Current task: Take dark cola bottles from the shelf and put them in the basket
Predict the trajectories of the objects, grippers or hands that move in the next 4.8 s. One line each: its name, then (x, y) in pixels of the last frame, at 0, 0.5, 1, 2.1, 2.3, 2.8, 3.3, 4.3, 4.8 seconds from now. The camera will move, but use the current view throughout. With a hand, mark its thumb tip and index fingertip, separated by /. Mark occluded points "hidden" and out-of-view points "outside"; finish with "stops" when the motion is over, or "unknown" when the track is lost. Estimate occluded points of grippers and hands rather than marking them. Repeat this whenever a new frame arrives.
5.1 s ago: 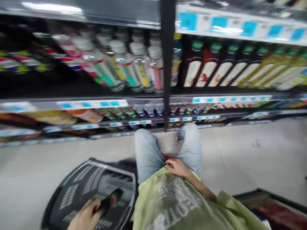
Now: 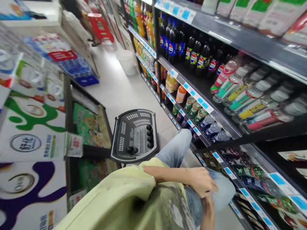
dark cola bottle with pink label: hidden (189, 166) (185, 159) (186, 155) (186, 155) (184, 156) (186, 155) (173, 153) (149, 124)
left hand: (209, 194)/(208, 192) (200, 158)/(198, 157) (185, 144)/(184, 145) (180, 139)/(180, 141) (179, 138)/(179, 139) (179, 137)/(178, 139) (179, 137)/(179, 139) (168, 139)/(165, 139) (142, 118)/(139, 119)

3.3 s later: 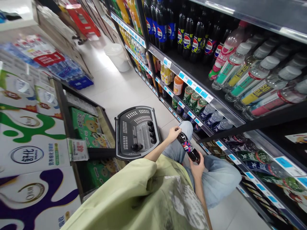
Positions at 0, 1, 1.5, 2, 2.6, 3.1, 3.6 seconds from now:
dark cola bottle with pink label: (188, 147) (175, 147) (147, 121) (141, 113) (146, 118) (147, 118) (148, 117)
left hand: (180, 130)/(180, 132) (168, 133)/(164, 134) (139, 115)/(136, 117) (139, 109)/(135, 110) (147, 117)/(145, 116) unknown
right hand: (190, 157)/(197, 151) (186, 154)/(183, 153) (165, 144)/(163, 142) (168, 147)/(164, 143) (171, 150)/(167, 144) (172, 146)/(168, 142) (173, 145)/(168, 142)

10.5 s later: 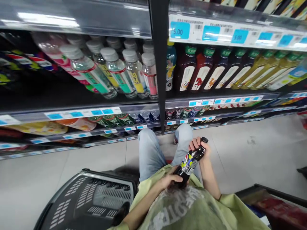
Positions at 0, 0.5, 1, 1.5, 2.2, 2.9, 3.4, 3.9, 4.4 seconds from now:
dark cola bottle with lime-green label: (189, 163) (185, 158) (180, 165) (178, 165) (177, 167) (178, 164) (171, 166) (153, 190) (143, 186)
left hand: (181, 180)/(189, 171) (180, 174)/(178, 164) (183, 174)/(183, 168) (185, 170)/(180, 162) (178, 169)/(184, 168) unknown
right hand: (200, 142)/(200, 146) (191, 139)/(193, 141) (182, 145)/(183, 146) (179, 142)/(181, 143) (178, 142)/(179, 143) (175, 149)/(176, 144) (168, 162)/(168, 153) (145, 186)/(140, 167) (153, 196)/(150, 182)

